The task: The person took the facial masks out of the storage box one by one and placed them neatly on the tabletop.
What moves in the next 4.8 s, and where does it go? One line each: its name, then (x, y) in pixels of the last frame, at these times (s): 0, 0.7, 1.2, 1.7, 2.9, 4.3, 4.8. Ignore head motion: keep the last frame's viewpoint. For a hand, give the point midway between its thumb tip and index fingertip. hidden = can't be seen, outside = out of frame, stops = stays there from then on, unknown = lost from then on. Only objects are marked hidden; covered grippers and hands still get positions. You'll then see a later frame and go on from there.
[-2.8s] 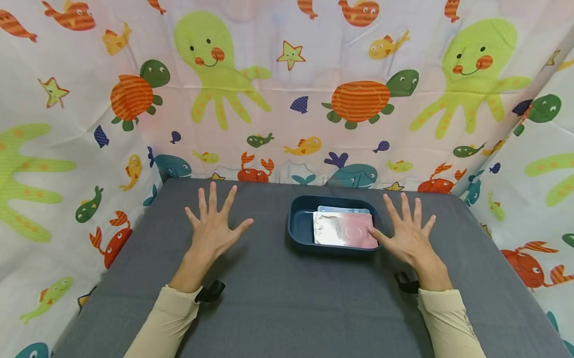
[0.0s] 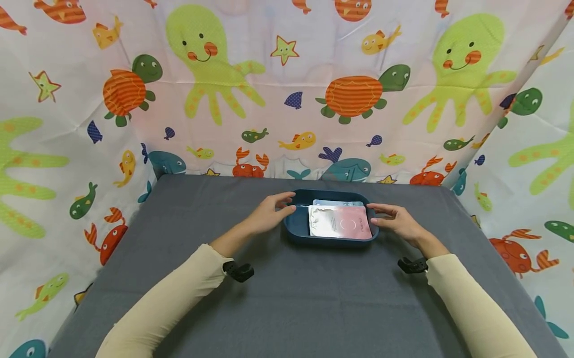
pink facial mask packet: (340, 222) (340, 222) (341, 222) (342, 219) (309, 206) (196, 206) (185, 211)
left hand: (299, 200) (312, 201) (321, 201) (332, 216) (295, 201) (186, 201) (165, 207)

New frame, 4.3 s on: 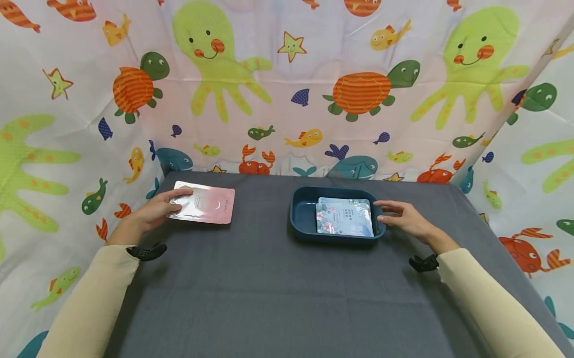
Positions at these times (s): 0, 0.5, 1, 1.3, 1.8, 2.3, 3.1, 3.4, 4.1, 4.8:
pink facial mask packet: (203, 203) (192, 208) (182, 210) stops
light blue facial mask packet: (344, 217) (344, 217) (344, 217) (344, 217) (344, 217) (344, 217) (354, 215) (355, 217) (353, 219) (337, 204)
left hand: (193, 198) (173, 204) (163, 206) (165, 205) (214, 186) (288, 197) (331, 210) (334, 207) (344, 214) (323, 204)

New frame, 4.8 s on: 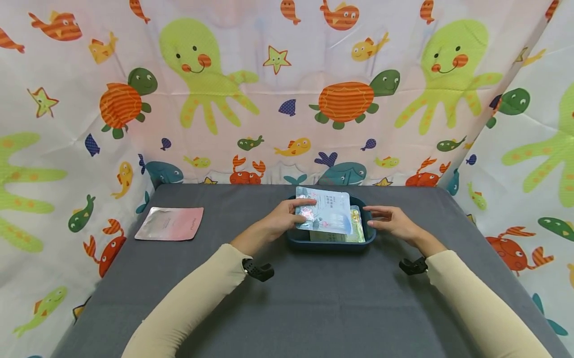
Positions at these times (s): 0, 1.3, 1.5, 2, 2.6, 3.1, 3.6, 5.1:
light blue facial mask packet: (324, 210) (230, 213) (228, 215) (229, 219) stops
left hand: (314, 211) (222, 213) (221, 215) (221, 219) (217, 217) (214, 211) (233, 209) (314, 205)

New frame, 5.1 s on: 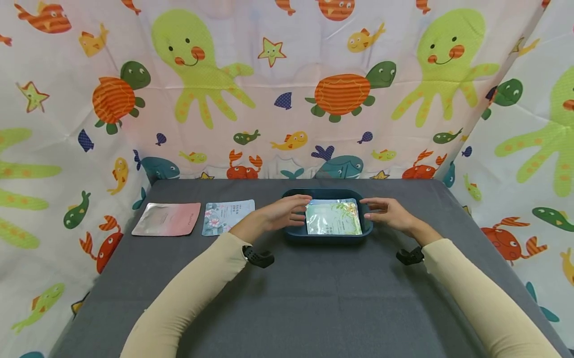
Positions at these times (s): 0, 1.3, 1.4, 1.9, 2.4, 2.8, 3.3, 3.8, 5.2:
green facial mask packet: (334, 219) (338, 217) (338, 217) (334, 211) (307, 203) (268, 214) (209, 237) (168, 250) (155, 261)
left hand: (311, 199) (331, 214) (332, 216) (324, 210) (295, 205) (257, 212) (198, 232) (159, 246) (133, 251)

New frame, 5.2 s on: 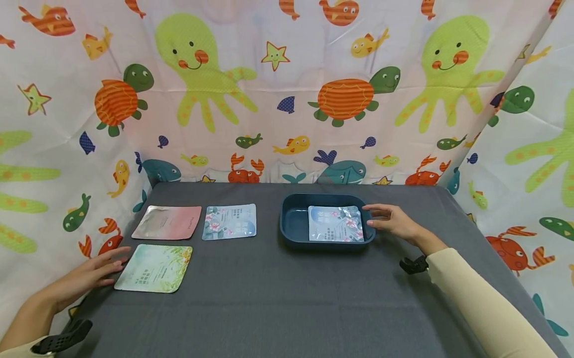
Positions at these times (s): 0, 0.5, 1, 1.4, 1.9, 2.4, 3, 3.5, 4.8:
blue floral facial mask packet: (335, 224) (335, 224) (335, 224) (335, 224) (335, 224) (335, 224) (336, 224) (338, 222) (317, 210)
left hand: (133, 255) (156, 235) (203, 216) (240, 208) (286, 204) (311, 212) (322, 213) (325, 208) (303, 210)

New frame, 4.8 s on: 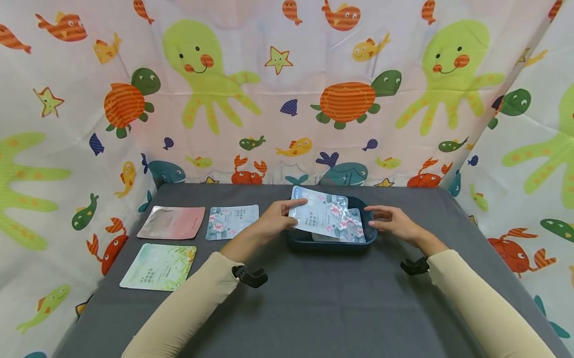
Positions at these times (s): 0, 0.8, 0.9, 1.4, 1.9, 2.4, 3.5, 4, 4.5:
blue floral facial mask packet: (318, 211) (242, 226) (238, 235) (230, 257) (224, 257) stops
left hand: (305, 210) (229, 227) (226, 234) (217, 252) (211, 252) (203, 251) (296, 212) (315, 211) (326, 213)

